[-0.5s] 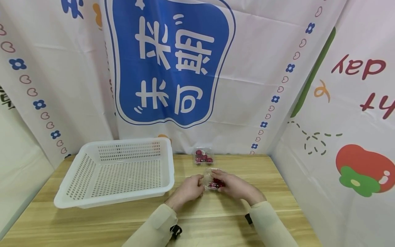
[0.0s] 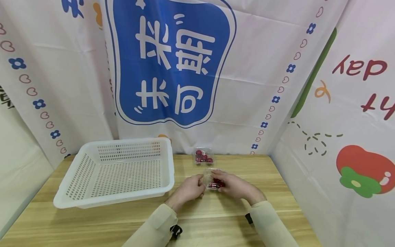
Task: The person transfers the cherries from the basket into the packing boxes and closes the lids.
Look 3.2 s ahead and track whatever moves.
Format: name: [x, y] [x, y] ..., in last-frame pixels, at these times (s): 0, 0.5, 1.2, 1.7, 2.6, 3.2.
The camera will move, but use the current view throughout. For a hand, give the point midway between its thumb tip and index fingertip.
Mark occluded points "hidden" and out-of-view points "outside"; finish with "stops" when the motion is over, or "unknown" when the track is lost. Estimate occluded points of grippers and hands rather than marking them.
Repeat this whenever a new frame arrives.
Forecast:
right hand: [210, 181] [212, 182] [217, 179] stops

